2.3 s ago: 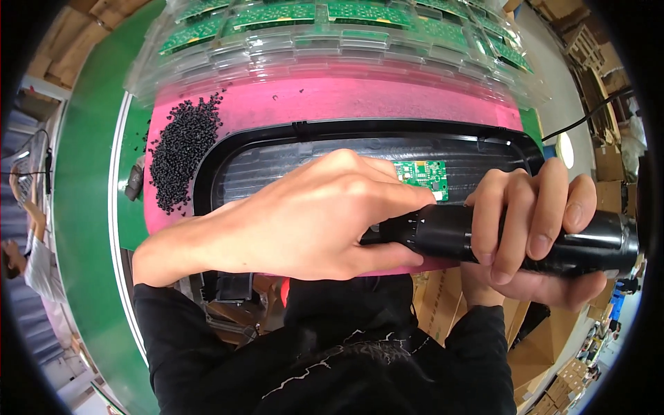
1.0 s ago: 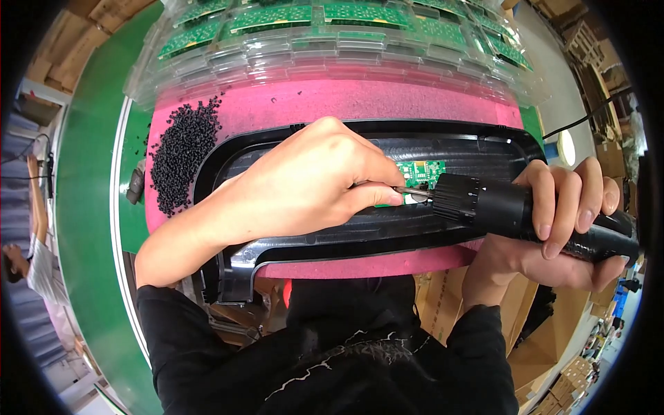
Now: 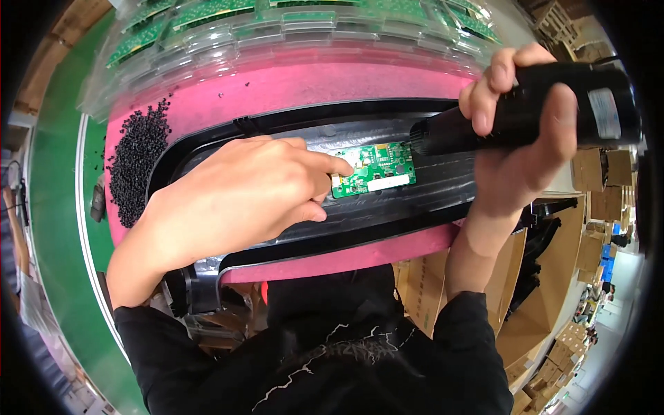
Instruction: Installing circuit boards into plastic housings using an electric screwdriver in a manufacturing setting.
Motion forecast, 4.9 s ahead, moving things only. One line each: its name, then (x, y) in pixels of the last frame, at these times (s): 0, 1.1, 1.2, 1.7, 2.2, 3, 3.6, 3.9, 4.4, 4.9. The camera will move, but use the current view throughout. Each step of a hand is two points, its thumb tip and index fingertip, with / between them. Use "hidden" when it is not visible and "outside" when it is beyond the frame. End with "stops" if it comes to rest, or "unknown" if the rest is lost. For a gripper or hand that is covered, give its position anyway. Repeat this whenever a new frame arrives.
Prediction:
black electric screwdriver: (519, 109) (524, 163) (532, 167) (590, 118) (513, 57) (452, 75) (406, 65) (444, 102) (414, 156) (447, 129)
black plastic housing: (348, 202) (348, 202) (348, 202) (348, 202) (319, 186) (324, 185) stops
green circuit board: (373, 170) (373, 170) (373, 170) (373, 170) (365, 171) (343, 183) stops
left hand: (311, 213)/(299, 202) (341, 182)/(331, 166) (344, 179)/(337, 165) (316, 138)/(321, 124) (262, 122)/(255, 131) (273, 173)/(263, 162) (267, 159)/(258, 149) (272, 176)/(263, 160) (279, 179)/(270, 163) (262, 146)/(261, 147)
right hand: (569, 101)/(514, 52) (609, 212)/(582, 124) (605, 225)/(582, 118) (632, 254)/outside (506, 49)/(430, 7) (457, 57)/(398, 32) (363, 79)/(349, 39) (536, 81)/outside (570, 294)/(544, 49) (449, 163)/(425, 56)

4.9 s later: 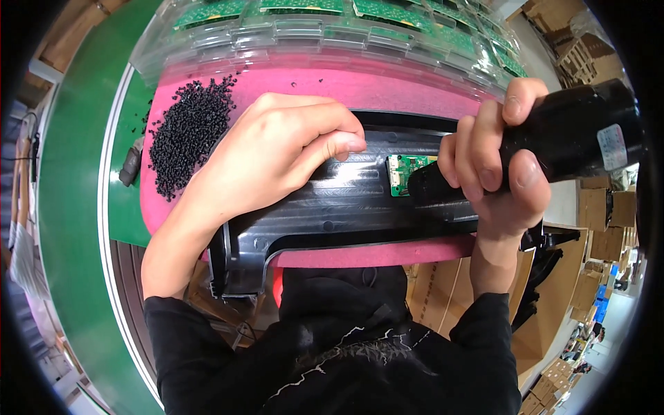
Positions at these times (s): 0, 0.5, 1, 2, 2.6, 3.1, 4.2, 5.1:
black electric screwdriver: (524, 147) (530, 172) (523, 181) (510, 175) (558, 171) (559, 148) (505, 114) (505, 114)
black plastic housing: (368, 187) (368, 187) (368, 187) (368, 187) (368, 187) (368, 187) (478, 175) (451, 10)
green circuit board: (409, 172) (409, 172) (409, 172) (409, 172) (409, 172) (409, 172) hidden (307, 73)
left hand: (350, 136)/(346, 138) (356, 136)/(329, 136) (352, 175)/(346, 160) (358, 182)/(349, 164) (344, 170)/(351, 155) (342, 140)/(346, 127) (302, 149)/(306, 135) (124, 235)/(92, 205)
right hand: (531, 164)/(511, 100) (476, 224)/(493, 157) (468, 233)/(483, 173) (569, 218)/(574, 151) (550, 163)/(550, 143) (541, 146)/(536, 122) unknown

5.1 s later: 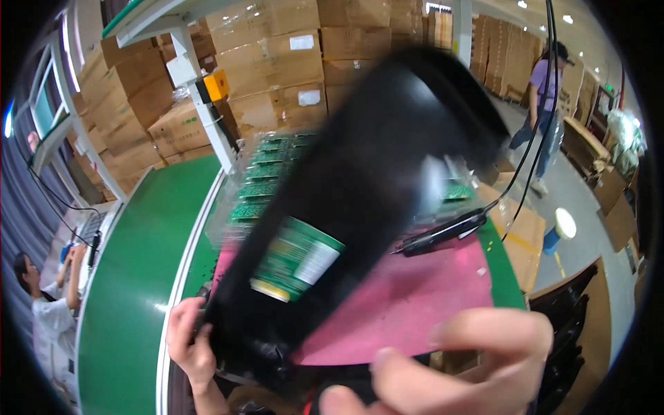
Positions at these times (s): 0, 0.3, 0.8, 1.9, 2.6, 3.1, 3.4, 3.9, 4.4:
black plastic housing: (348, 213) (121, 275) (138, 298) (132, 348) stops
green circuit board: (297, 259) (104, 258) hidden (124, 354) stops
black plastic housing: hidden hidden hidden hidden hidden (525, 258) (403, 315) (384, 319) (374, 325)
green circuit board: (349, 208) (349, 208) (349, 208) (349, 208) (349, 208) (349, 208) (349, 208) (343, 206) (340, 271)
left hand: (205, 324)/(197, 302) (157, 349)/(139, 324) (132, 309)/(125, 304) outside (305, 289)/(309, 285) (318, 256)/(324, 250) (331, 294)/(329, 277) (311, 292)/(310, 284) (329, 278)/(335, 250)
right hand: outside (478, 396)/(507, 410) (489, 266)/(491, 251) (556, 320)/(554, 326) (546, 332)/(546, 336) (552, 315)/(554, 311) (460, 326)/(463, 320) (358, 229)/(361, 209) (381, 282)/(360, 263)

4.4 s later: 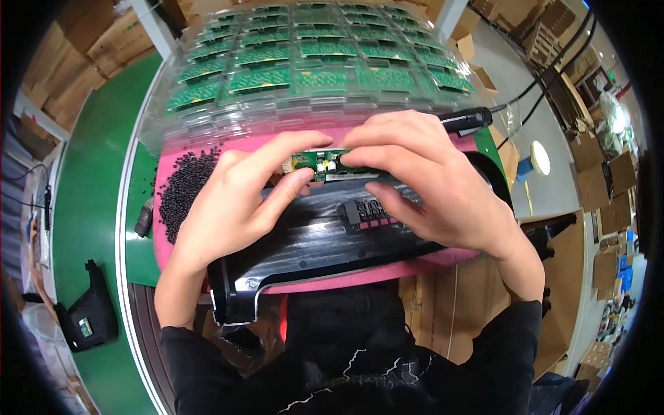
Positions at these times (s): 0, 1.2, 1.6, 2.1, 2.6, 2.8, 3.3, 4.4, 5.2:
black electric screwdriver: (454, 123) (454, 123) (454, 123) (454, 123) (436, 110) (430, 94) (487, 179) (488, 197) (478, 144)
black plastic housing: (348, 230) (348, 230) (348, 230) (333, 226) (344, 229) stops
green circuit board: (324, 165) (378, 212) (374, 212) stops
left hand: (304, 175)/(314, 131) (342, 238)/(346, 201) (344, 240)/(347, 196) (205, 187)/(206, 163) (203, 176)/(204, 166) (205, 164)/(205, 153) (350, 197)/(358, 186) (352, 211)/(360, 202) (341, 230)/(338, 219)
right hand: (384, 184)/(358, 152) (410, 229)/(409, 191) (409, 227)/(408, 191) (467, 172)/(472, 139) (465, 94)/(487, 86) (428, 82)/(434, 71) (593, 177)/(540, 112) (579, 266)/(538, 170) (492, 131)/(457, 120)

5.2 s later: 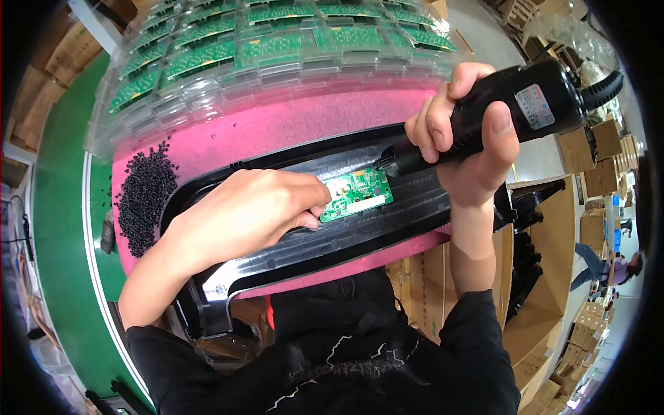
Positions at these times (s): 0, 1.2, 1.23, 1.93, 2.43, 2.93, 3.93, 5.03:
black electric screwdriver: (482, 116) (485, 200) (488, 198) (480, 167) (493, 203) (485, 173) (424, 108) (461, 178)
left hand: (312, 222)/(308, 209) (320, 196)/(320, 181) (319, 194)/(317, 180) (316, 191)/(310, 175) (322, 202)/(325, 191) (292, 178)/(307, 170) (297, 179)/(300, 169) (321, 192)/(310, 180)
right hand: (504, 100)/(452, 82) (619, 271)/(580, 163) (618, 270)/(577, 160) (603, 214)/(524, 112) (623, 271)/(590, 168) (607, 227)/(534, 123) (359, 116)/(328, 95) (531, 232)/(414, 137)

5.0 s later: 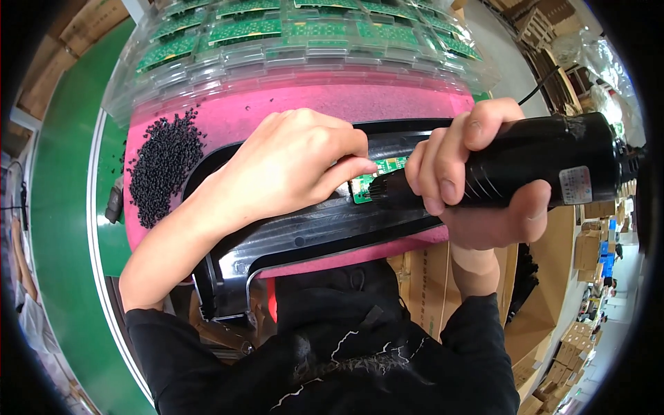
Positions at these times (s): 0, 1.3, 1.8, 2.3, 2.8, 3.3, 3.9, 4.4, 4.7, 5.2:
black electric screwdriver: (498, 166) (505, 191) (529, 159) (517, 139) (467, 92) (458, 97) stops
black plastic housing: (342, 203) (342, 203) (342, 203) (342, 203) (342, 203) (369, 174) (151, 223) (57, 252) (49, 291) (49, 291)
green circuit board: (380, 181) (380, 181) (380, 181) (380, 181) (380, 181) (346, 170) (133, 236) (55, 269) (49, 306) (49, 306)
left hand: (362, 171)/(351, 159) (364, 190)/(362, 173) (348, 177)/(354, 154) unknown
right hand: (569, 193)/(476, 121) (613, 256)/(573, 154) (579, 169)/(518, 120) (549, 148)/(482, 108) (523, 93)/(507, 92) (545, 206)/(559, 205) (492, 219)/(498, 226) (516, 206)/(505, 205) (511, 190)/(504, 194) (551, 232)/(553, 229)

